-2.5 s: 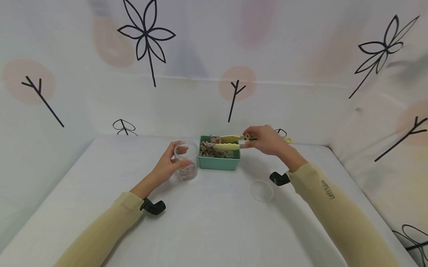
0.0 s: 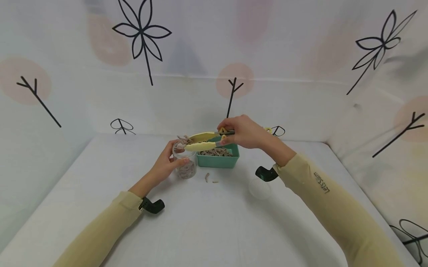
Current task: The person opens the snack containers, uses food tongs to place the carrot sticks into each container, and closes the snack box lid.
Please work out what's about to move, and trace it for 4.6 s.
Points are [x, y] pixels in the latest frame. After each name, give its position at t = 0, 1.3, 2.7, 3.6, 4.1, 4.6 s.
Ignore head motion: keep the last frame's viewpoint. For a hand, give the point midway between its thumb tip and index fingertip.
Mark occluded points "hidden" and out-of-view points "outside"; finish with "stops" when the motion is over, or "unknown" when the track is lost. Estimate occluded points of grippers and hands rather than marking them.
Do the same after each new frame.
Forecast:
yellow food tongs: [214, 140] [234, 141] [227, 146] [234, 137] [230, 130] [213, 136]
bunch of brownish snack sticks: hidden hidden [208, 145] [216, 135] [210, 126] [189, 133]
right hand: [225, 137] [243, 139] [236, 144] [246, 137] [242, 130] [225, 136]

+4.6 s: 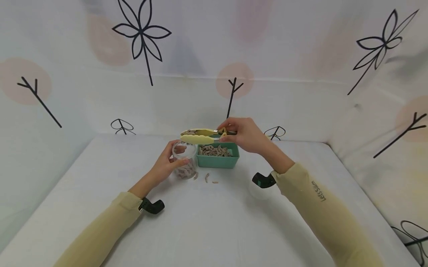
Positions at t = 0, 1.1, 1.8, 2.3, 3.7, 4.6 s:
yellow food tongs: [213, 136] [207, 145] [207, 143] [220, 137] [226, 145] [233, 139]
bunch of brownish snack sticks: [189, 133] [183, 143] hidden hidden hidden hidden
right hand: [225, 136] [218, 144] [217, 140] [231, 136] [235, 143] [245, 138]

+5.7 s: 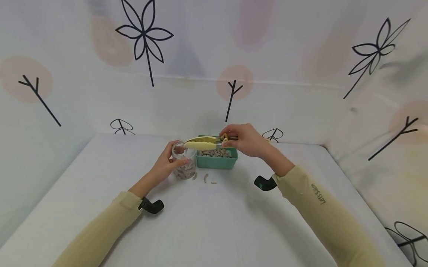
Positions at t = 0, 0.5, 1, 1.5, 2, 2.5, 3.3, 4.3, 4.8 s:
yellow food tongs: [215, 143] [215, 142] [231, 141] [237, 145] [232, 148] [228, 148] [230, 147] [226, 137] [213, 142]
bunch of brownish snack sticks: hidden hidden hidden hidden hidden hidden [206, 148] [199, 136] [185, 144]
right hand: [227, 142] [227, 141] [242, 139] [246, 142] [239, 144] [235, 146] [239, 144] [238, 136] [224, 140]

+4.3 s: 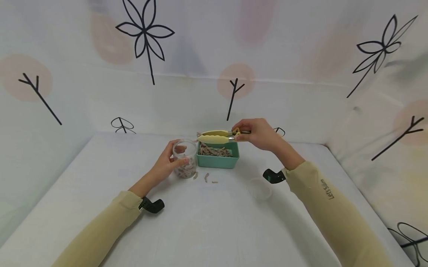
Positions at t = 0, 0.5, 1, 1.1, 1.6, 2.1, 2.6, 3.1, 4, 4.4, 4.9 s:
yellow food tongs: [227, 136] [214, 142] [212, 142] [212, 142] [216, 140] [236, 144] [236, 146] [236, 146] [231, 148] [232, 146] [232, 143]
bunch of brownish snack sticks: [201, 135] [186, 143] hidden hidden hidden hidden hidden hidden hidden hidden hidden
right hand: [240, 136] [226, 139] [223, 139] [223, 139] [227, 138] [246, 142] [245, 143] [243, 143] [237, 147] [240, 143] [243, 140]

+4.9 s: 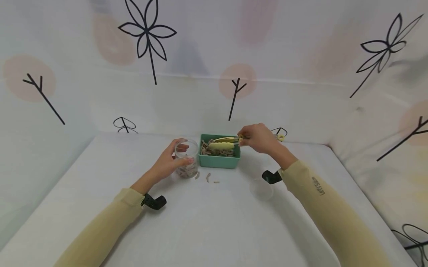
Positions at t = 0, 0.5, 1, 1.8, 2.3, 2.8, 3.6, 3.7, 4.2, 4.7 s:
yellow food tongs: [233, 143] [235, 135] [221, 135] [213, 141] [228, 138] [241, 144] [237, 147] [237, 148] [237, 146] [239, 142]
bunch of brownish snack sticks: [211, 142] [211, 133] [193, 134] hidden hidden hidden hidden hidden hidden hidden
right hand: [245, 140] [248, 133] [234, 133] [224, 138] [240, 134] [250, 140] [246, 148] [245, 148] [246, 143] [250, 138]

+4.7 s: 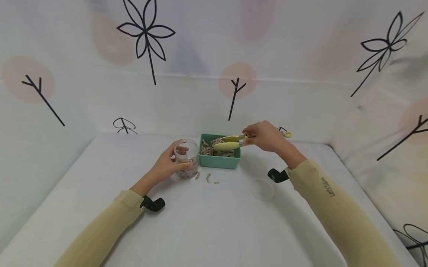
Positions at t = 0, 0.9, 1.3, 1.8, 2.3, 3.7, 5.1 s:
yellow food tongs: [239, 142] [240, 136] [230, 133] [216, 139] [212, 141] [218, 140] [233, 147]
bunch of brownish snack sticks: [217, 142] [216, 135] [204, 133] [189, 140] [186, 143] hidden hidden
right hand: [250, 138] [253, 132] [243, 129] [227, 135] [223, 137] [229, 137] [240, 143]

